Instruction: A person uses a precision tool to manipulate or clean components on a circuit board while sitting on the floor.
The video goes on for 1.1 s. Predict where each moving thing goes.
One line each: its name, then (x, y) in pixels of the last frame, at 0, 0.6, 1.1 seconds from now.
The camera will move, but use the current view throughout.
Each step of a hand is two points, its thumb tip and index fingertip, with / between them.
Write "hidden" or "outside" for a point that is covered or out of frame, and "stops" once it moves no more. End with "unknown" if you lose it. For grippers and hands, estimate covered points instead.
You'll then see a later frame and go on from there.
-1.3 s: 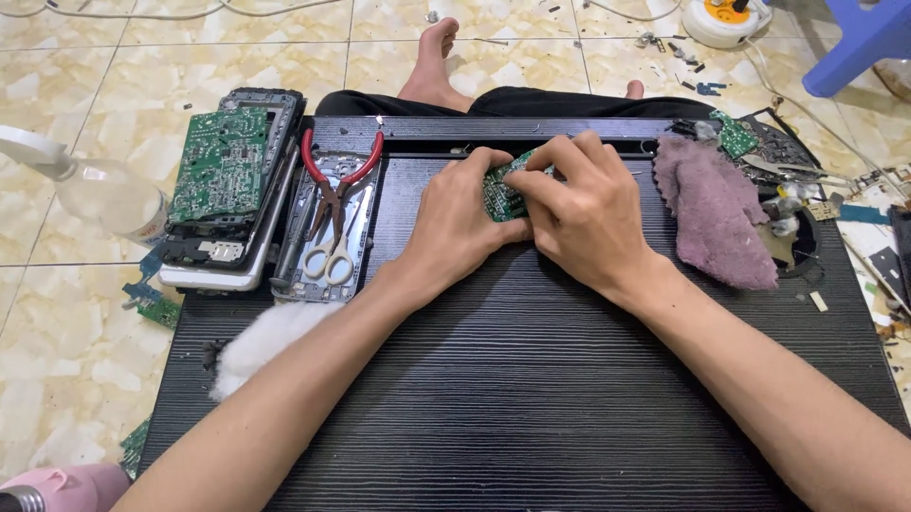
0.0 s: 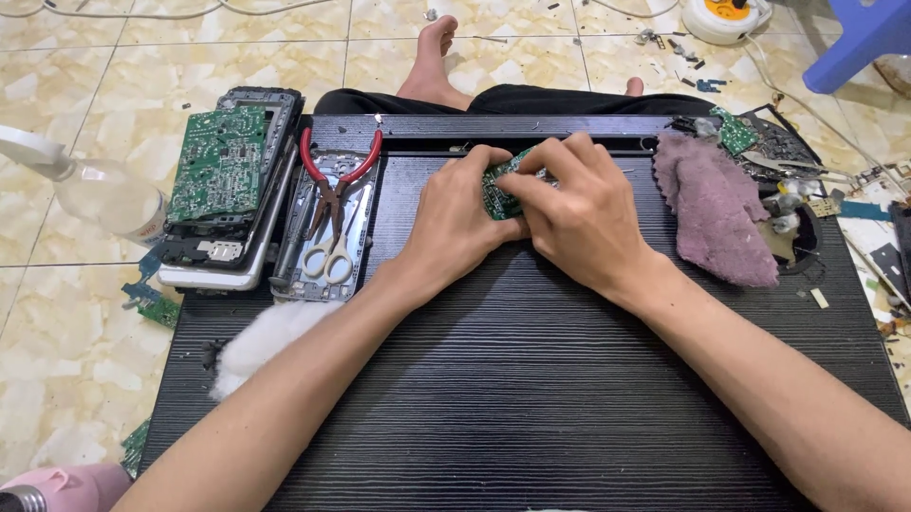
right hand: (520, 175)/(504, 185) (518, 177)/(506, 188) (552, 157)/(535, 160)

